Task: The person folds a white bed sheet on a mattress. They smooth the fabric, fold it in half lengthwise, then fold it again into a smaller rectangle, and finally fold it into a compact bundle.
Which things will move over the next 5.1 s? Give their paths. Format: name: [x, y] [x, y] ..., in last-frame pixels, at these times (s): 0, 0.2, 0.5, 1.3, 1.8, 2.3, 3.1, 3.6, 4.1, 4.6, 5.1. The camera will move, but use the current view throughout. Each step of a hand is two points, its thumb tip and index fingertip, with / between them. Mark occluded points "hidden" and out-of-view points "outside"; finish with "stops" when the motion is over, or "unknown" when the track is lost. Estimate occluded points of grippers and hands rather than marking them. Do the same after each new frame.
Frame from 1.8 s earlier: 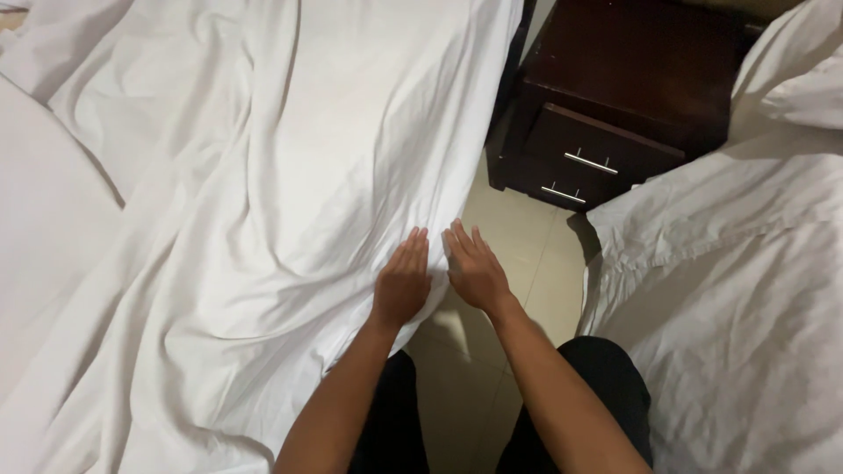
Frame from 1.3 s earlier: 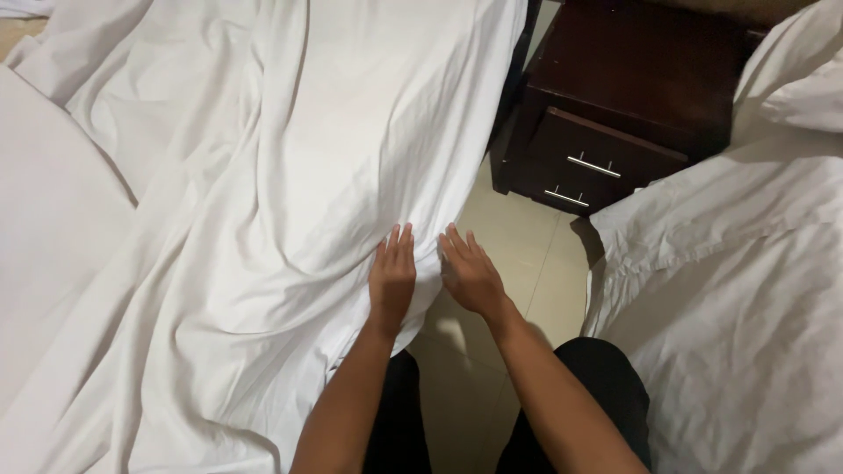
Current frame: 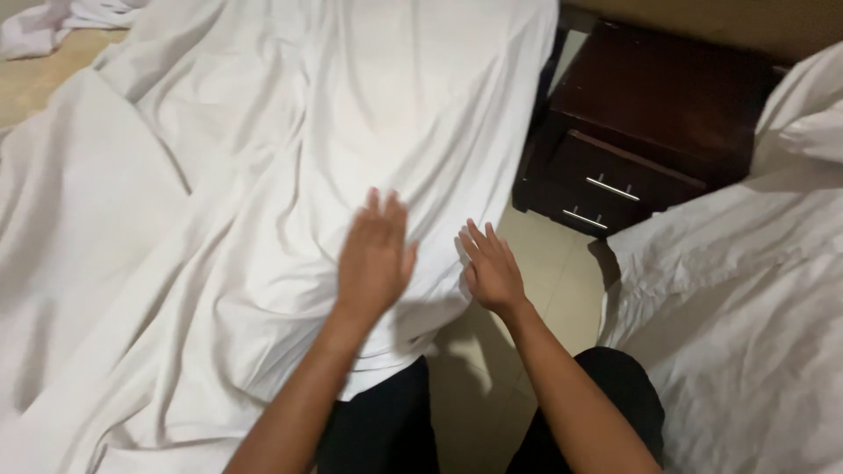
white bed sheet: [290, 211] [290, 211] [290, 211] [275, 209] [278, 210] [294, 201] [286, 204] [296, 199] [286, 204] [281, 205] [270, 233]
left hand: [419, 247]/[405, 207] [340, 228]/[318, 185] [252, 253]/[191, 229] [218, 303]/[191, 287] [194, 296]/[147, 278] [189, 305]/[163, 277] [191, 318]/[146, 283] [144, 337]/[133, 315] [180, 353]/[144, 307] [177, 361]/[156, 311] [163, 369]/[144, 322]
right hand: [471, 266]/[461, 235] [437, 263]/[429, 225] [358, 278]/[347, 236] [257, 292]/[249, 259] [281, 296]/[277, 275] [195, 321]/[185, 261] [205, 330]/[206, 279] [190, 332]/[186, 312] [189, 365]/[177, 311] [199, 381]/[193, 289] [207, 382]/[194, 292]

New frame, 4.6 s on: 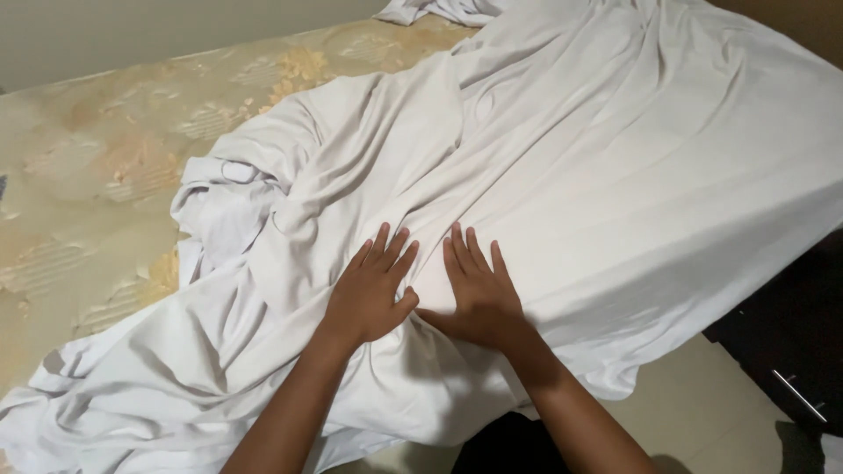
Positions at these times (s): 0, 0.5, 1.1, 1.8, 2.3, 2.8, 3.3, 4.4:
white bed sheet: [494, 198] [464, 190] [446, 176] outside outside [421, 23] [386, 73] outside
left hand: [410, 290]/[414, 243] [401, 290]/[406, 247] [386, 299]/[389, 271] [169, 266]/[167, 209] [51, 262]/[77, 206] [165, 214]/[188, 184] [211, 197]/[223, 192] outside
right hand: [419, 316]/[448, 241] [416, 319]/[440, 243] [417, 308]/[421, 248] [523, 220]/[531, 117] [325, 190]/[368, 91] [256, 244]/[300, 178] [204, 266]/[252, 203] outside

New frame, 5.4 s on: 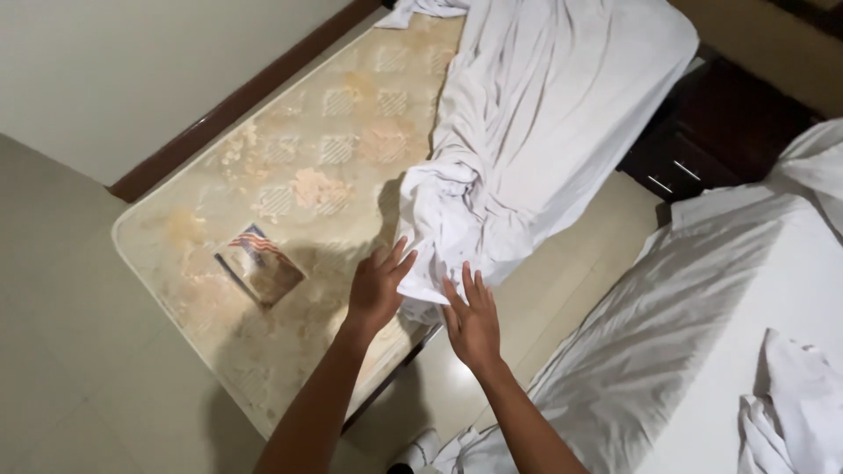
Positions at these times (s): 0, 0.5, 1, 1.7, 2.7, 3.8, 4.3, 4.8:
white bed sheet: [533, 132] [465, 147] [380, 188] [330, 213] [291, 232] [277, 198] [295, 186] [247, 175]
left hand: [396, 284]/[414, 255] [298, 307]/[321, 279] [231, 340]/[254, 320] [164, 431]/[200, 426] [158, 453]/[176, 443] [156, 381]/[173, 360] [135, 361]/[152, 352] [106, 381]/[127, 333]
right hand: [447, 310]/[445, 281] [343, 308]/[359, 265] [259, 355]/[274, 304] [270, 395]/[257, 356] [216, 443]/[220, 415] [175, 406]/[181, 362] [239, 368]/[247, 334] [150, 371]/[158, 343]

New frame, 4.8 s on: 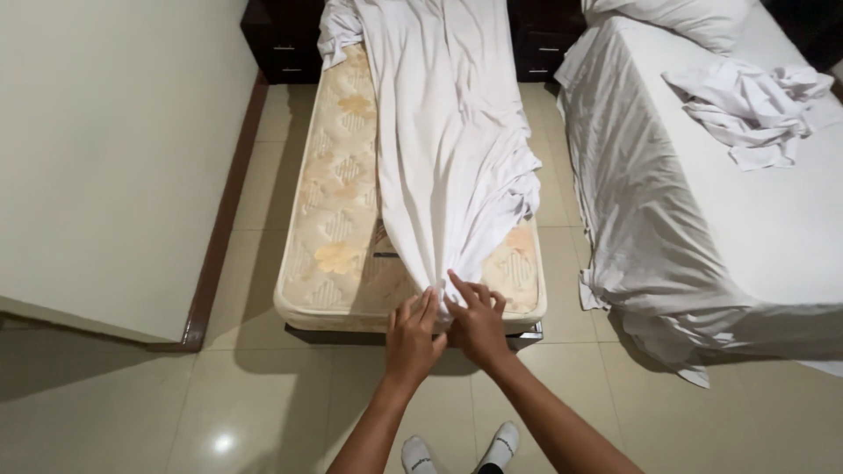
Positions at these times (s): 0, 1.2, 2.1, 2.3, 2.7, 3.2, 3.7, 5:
white bed sheet: [445, 118] [442, 150] [447, 162] [451, 162] [451, 175] [454, 169] [452, 171] [455, 175]
left hand: [446, 340]/[435, 295] [439, 338]/[427, 291] [399, 327]/[410, 302] [401, 331]/[403, 300] [414, 320]/[417, 304] [436, 334]/[443, 316] [456, 344]/[437, 295] [468, 336]/[463, 306]
right hand: [456, 323]/[446, 299] [449, 322]/[430, 287] [464, 294]/[455, 276] [455, 304]/[444, 285] [431, 326]/[422, 306] [484, 303]/[474, 270] [459, 323]/[440, 297] [509, 318]/[491, 287]

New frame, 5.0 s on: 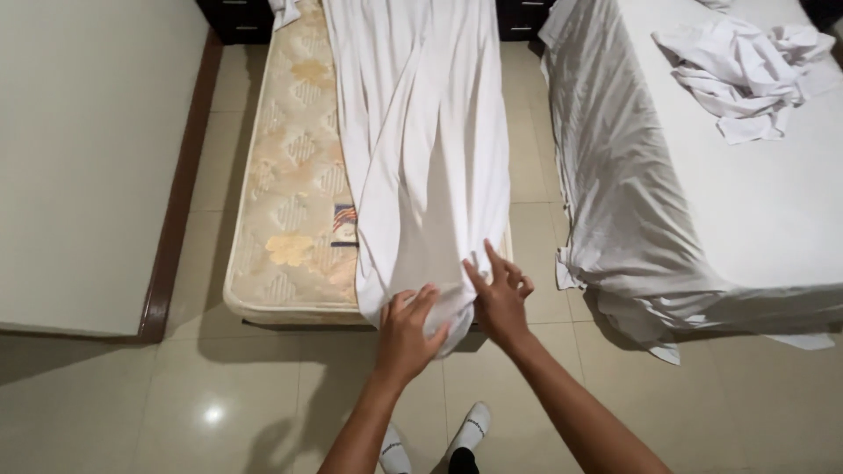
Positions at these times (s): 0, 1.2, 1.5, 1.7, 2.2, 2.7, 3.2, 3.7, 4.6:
white bed sheet: [424, 145] [435, 154] [440, 159] [447, 152] [450, 142] [446, 143] [443, 148] [451, 154] [451, 147]
left hand: [442, 319]/[436, 288] [441, 321]/[440, 301] [517, 314]/[507, 282] [522, 297]/[523, 267] [476, 270]/[479, 248] [466, 270]/[469, 248] [495, 298]/[496, 263] [490, 283]/[501, 266] [548, 291]/[557, 278]
right hand: [485, 295]/[466, 265] [512, 294]/[497, 265] [533, 301]/[518, 266] [535, 297]/[522, 263] [500, 272]/[510, 250] [484, 282]/[477, 259] [510, 298]/[507, 268] [513, 308]/[523, 279] [610, 302]/[608, 291]

